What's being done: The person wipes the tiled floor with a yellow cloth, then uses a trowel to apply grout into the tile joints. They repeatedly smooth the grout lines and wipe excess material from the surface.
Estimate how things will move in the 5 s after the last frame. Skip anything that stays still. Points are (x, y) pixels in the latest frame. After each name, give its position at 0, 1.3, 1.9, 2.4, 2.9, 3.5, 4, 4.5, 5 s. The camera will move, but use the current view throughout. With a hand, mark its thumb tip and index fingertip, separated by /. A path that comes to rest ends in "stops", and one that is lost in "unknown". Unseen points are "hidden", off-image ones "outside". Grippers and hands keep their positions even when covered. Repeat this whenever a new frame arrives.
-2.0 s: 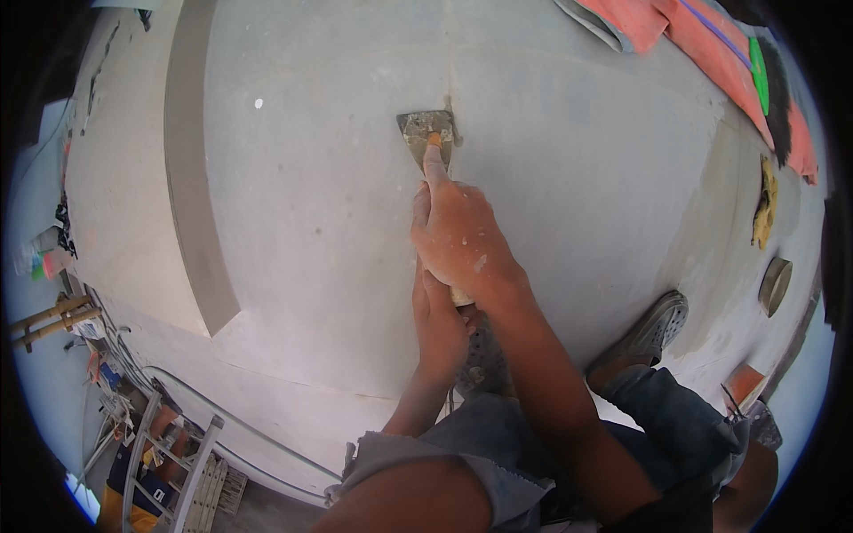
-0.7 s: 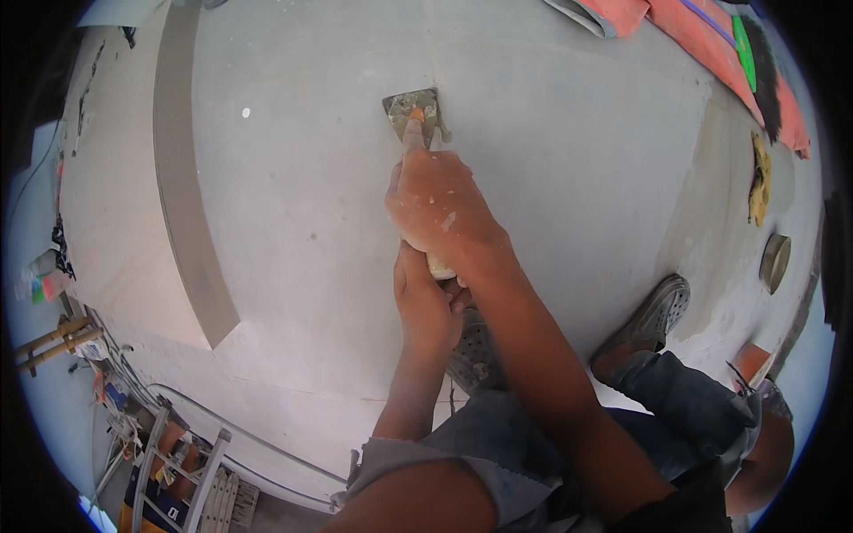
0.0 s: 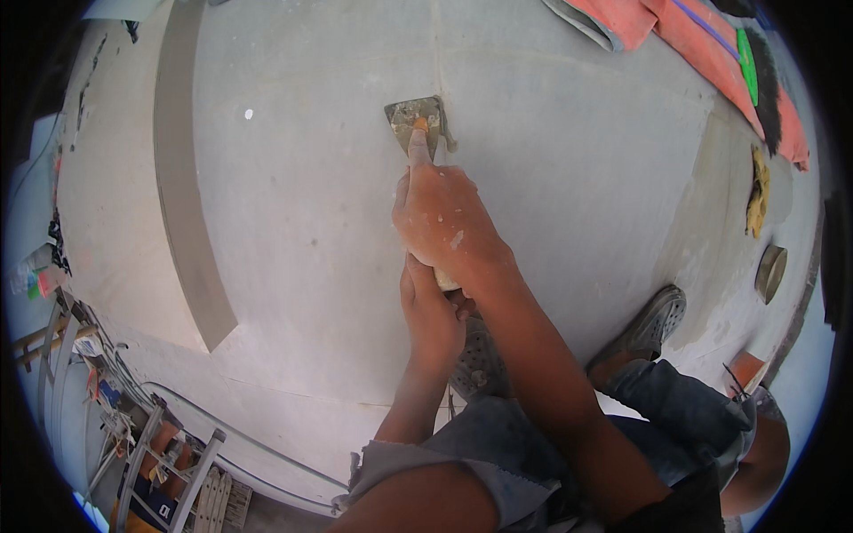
metal putty knife with wooden handle: (424, 165) (478, 193) (478, 222) (478, 211) (482, 222) (474, 213) (473, 100) (466, 224) (417, 220)
left hand: (413, 255)/(446, 247) (449, 307)/(446, 271) (445, 318)/(443, 274) (443, 321)/(444, 276) (449, 320)/(446, 274) (447, 315)/(448, 275) (444, 317)/(447, 274) (425, 309)/(442, 267) (421, 231)/(419, 234)
right hand: (407, 194)/(423, 147) (493, 186)/(473, 210) (488, 212)/(465, 208) (483, 202)/(474, 175) (486, 214)/(481, 183) (478, 214)/(473, 181) (471, 104)/(475, 72) (454, 244)/(469, 199) (639, 326)/(609, 276)

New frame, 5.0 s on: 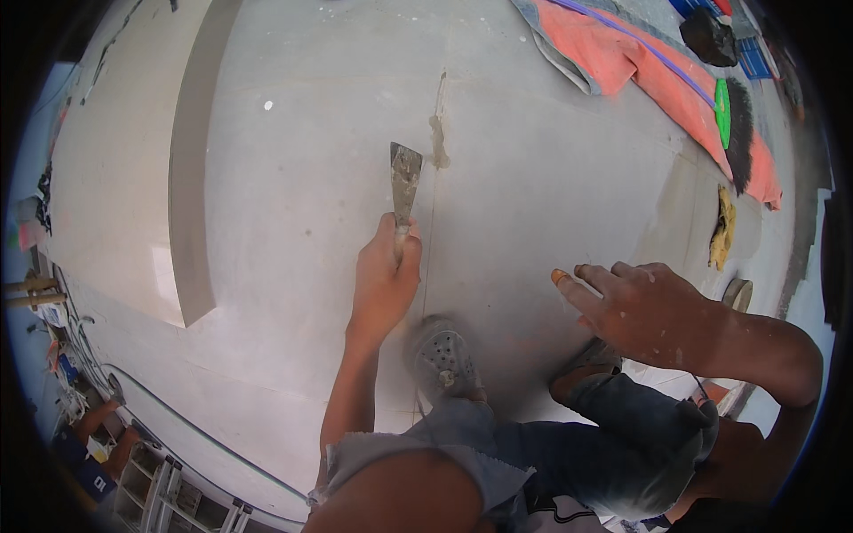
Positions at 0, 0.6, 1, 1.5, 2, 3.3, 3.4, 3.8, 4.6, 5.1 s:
metal putty knife with wooden handle: (401, 224) (401, 215) (384, 273) (397, 296) (383, 261) (403, 261) (405, 259) (405, 336) (392, 425) (418, 249)
left hand: (404, 232)/(401, 237) (415, 224)/(406, 240) (402, 270)/(394, 285) (403, 301)/(394, 314) (401, 255)/(395, 256) (404, 270)/(395, 278) (405, 272)/(397, 280) (409, 337)/(402, 345) (394, 427)/(393, 432) (423, 252)/(414, 265)
right hand: (596, 323)/(569, 278) (650, 301)/(639, 258) (634, 285)/(616, 241) (648, 293)/(638, 254) (615, 284)/(599, 240) (562, 298)/(532, 257) (551, 302)/(518, 259) (581, 295)/(551, 258) (569, 301)/(539, 266) (569, 324)/(545, 286)

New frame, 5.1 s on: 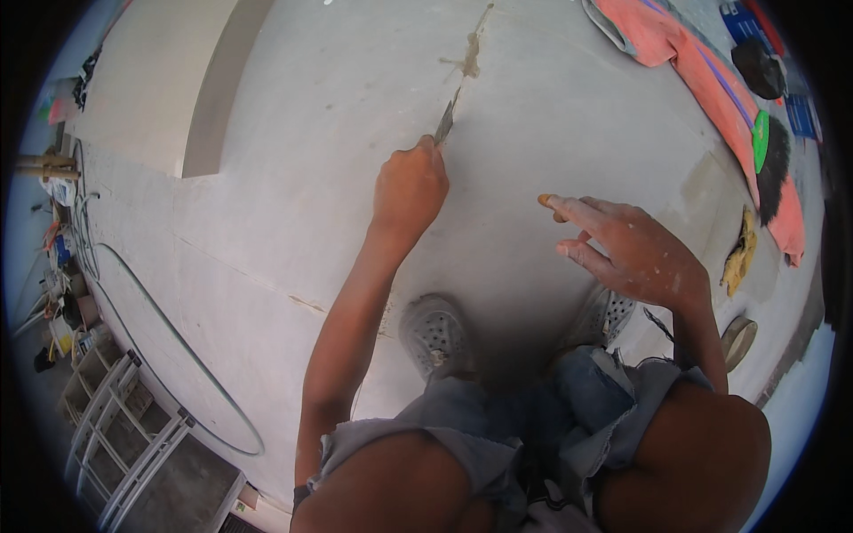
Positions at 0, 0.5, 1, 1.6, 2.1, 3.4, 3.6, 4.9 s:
metal putty knife with wooden handle: (435, 147) (434, 151) (359, 387) (411, 188) (426, 162) (286, 315) (308, 314) (565, 301)
left hand: (438, 150)/(426, 162) (430, 173)/(421, 185) (359, 387)/(355, 393) (418, 189)/(406, 202) (432, 166)/(419, 182) (268, 297)/(290, 300) (284, 301)/(313, 296) (567, 321)/(563, 319)
right hand: (574, 248)/(555, 201) (568, 246)/(547, 201) (593, 249)/(575, 205) (581, 252)/(562, 206) (576, 252)/(558, 205) (589, 234)/(564, 191) (575, 245)/(553, 203) (610, 333)/(606, 335)

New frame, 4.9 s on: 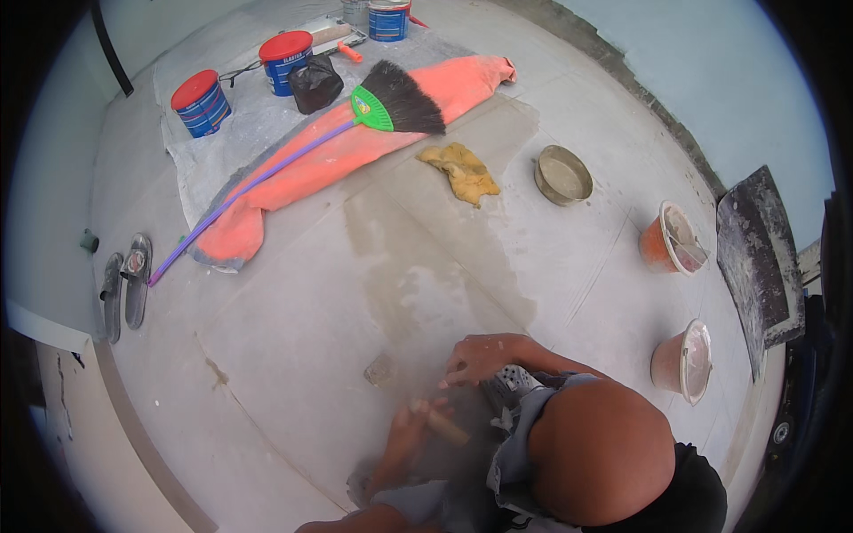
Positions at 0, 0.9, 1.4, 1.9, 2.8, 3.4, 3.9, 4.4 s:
metal putty knife with wooden handle: (407, 396) (380, 366) (378, 377) (416, 392) (398, 376) (394, 372) (410, 394) (417, 382)
yellow cloth: (461, 172) (391, 330) (373, 356) (387, 353) (398, 278) (400, 353) (394, 371) (412, 336)
left hand: (419, 403)/(427, 399) (390, 373)/(390, 369) (384, 390)/(390, 382) (406, 383)/(422, 387) (393, 385)/(414, 390) (388, 382)/(409, 390) (410, 391)/(429, 400) (414, 390)/(433, 402)
right hand: (438, 375)/(453, 369) (395, 318)/(388, 319) (389, 348)/(379, 347) (389, 354)/(394, 366) (405, 271)/(401, 278) (396, 335)/(402, 349) (397, 371)/(416, 361) (419, 349)/(439, 342)

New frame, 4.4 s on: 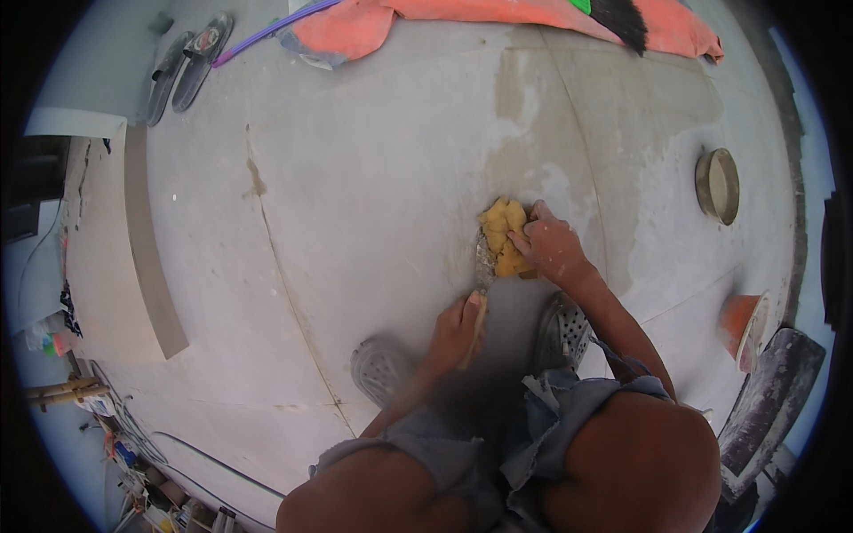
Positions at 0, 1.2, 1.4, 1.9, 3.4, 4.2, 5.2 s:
metal putty knife with wooden handle: (481, 288) (461, 281) (467, 277) (466, 275) (457, 267) (340, 334) (352, 378)
yellow cloth: (507, 237) (502, 238) (488, 242) (491, 201) (625, 158) (518, 173) (588, 132)
left hand: (474, 295)/(483, 317) (464, 310)/(445, 285) (469, 312)/(451, 284) (462, 309)/(446, 280) (441, 287)/(458, 295) (343, 349)/(362, 341) (363, 399)/(373, 386)
right hand: (503, 254)/(527, 258) (504, 250)/(532, 258) (503, 228)/(532, 239) (477, 228)/(508, 240) (473, 293)/(465, 279) (514, 210)/(505, 188) (406, 337)/(392, 327)

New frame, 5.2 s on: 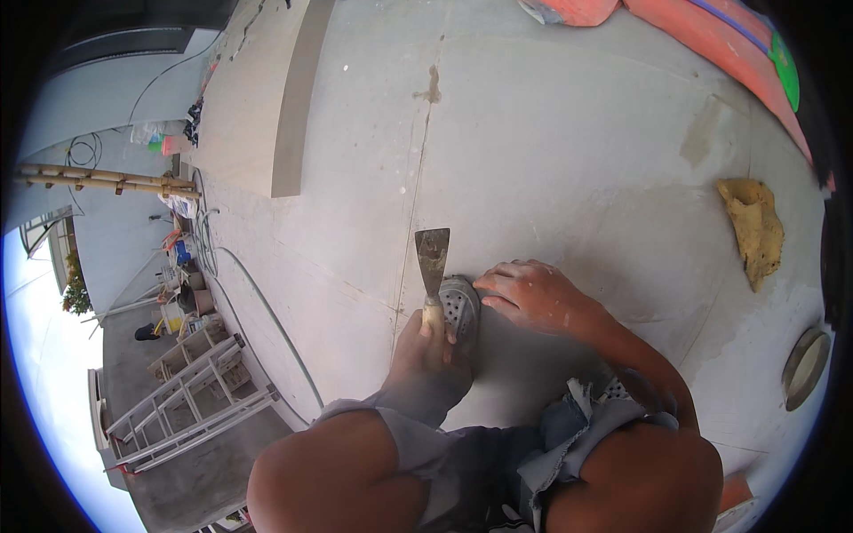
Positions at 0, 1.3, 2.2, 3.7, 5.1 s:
metal putty knife with wooden handle: (432, 297) (429, 311) (408, 280) (397, 302) (376, 289)
left hand: (429, 321)/(444, 315) (428, 334)/(464, 308) (466, 342)/(479, 348) (470, 347)/(471, 342) (466, 344)/(467, 338)
right hand: (499, 295)/(494, 278) (412, 338)/(427, 322) (413, 300)/(416, 272) (408, 319)/(398, 291) (384, 304)/(377, 278)

